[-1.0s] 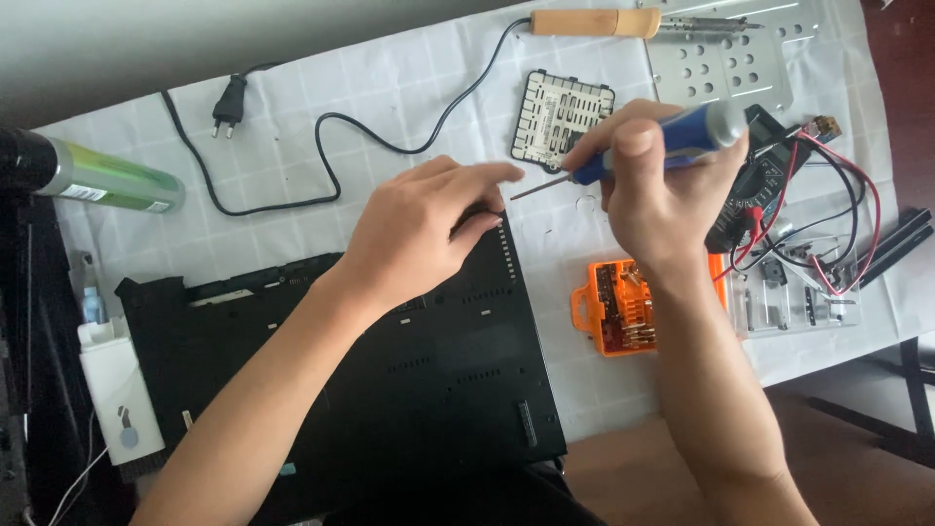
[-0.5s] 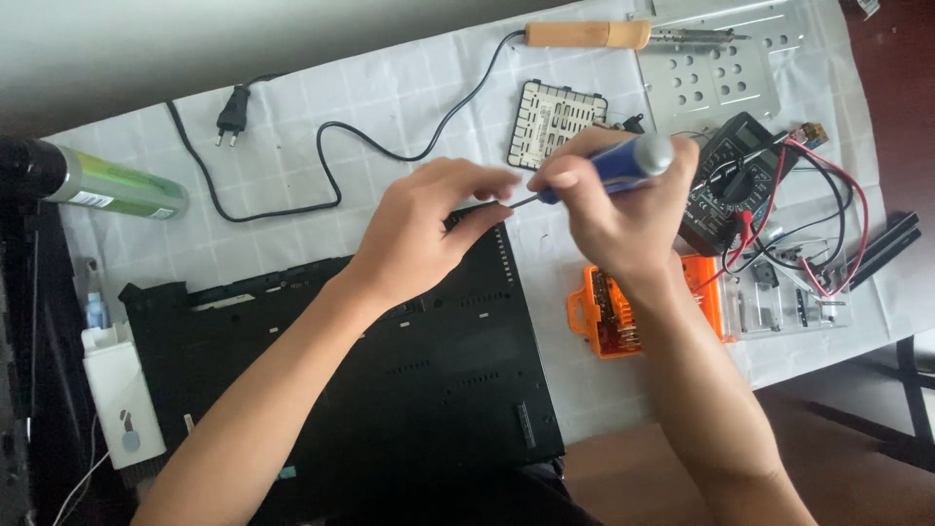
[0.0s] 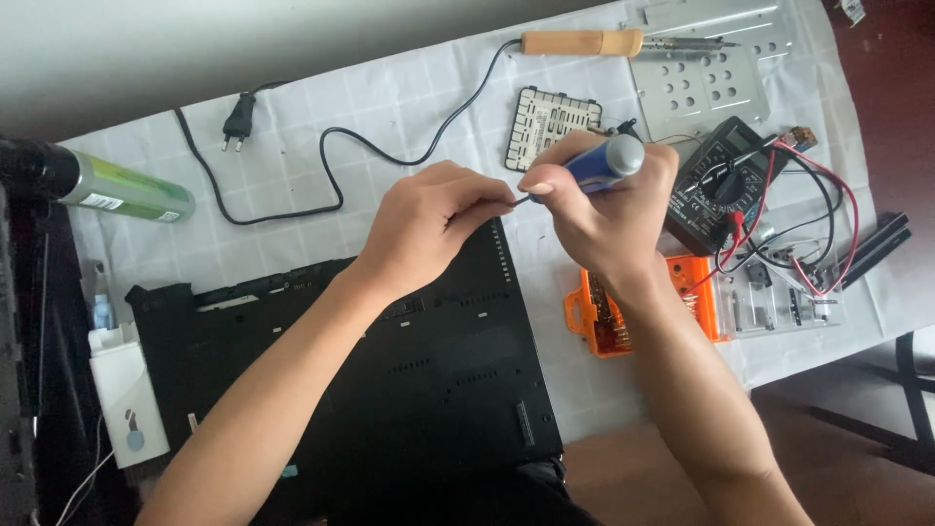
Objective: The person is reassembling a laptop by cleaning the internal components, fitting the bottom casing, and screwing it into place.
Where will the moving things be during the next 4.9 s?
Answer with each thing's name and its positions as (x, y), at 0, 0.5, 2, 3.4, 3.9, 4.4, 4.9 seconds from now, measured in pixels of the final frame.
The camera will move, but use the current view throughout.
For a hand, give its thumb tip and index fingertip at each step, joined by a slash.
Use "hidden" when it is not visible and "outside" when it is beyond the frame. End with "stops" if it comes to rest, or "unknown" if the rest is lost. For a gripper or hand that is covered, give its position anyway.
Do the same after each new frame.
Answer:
blue-handled screwdriver: (587, 171) (546, 169) (525, 167) (513, 151) (505, 154) (547, 156) (540, 176)
right hand: (521, 167)/(530, 184) (463, 168)/(520, 191) (548, 193)/(512, 84) (508, 181)/(512, 99) (517, 183)/(512, 85) (489, 167)/(567, 135) (492, 170)/(571, 158)

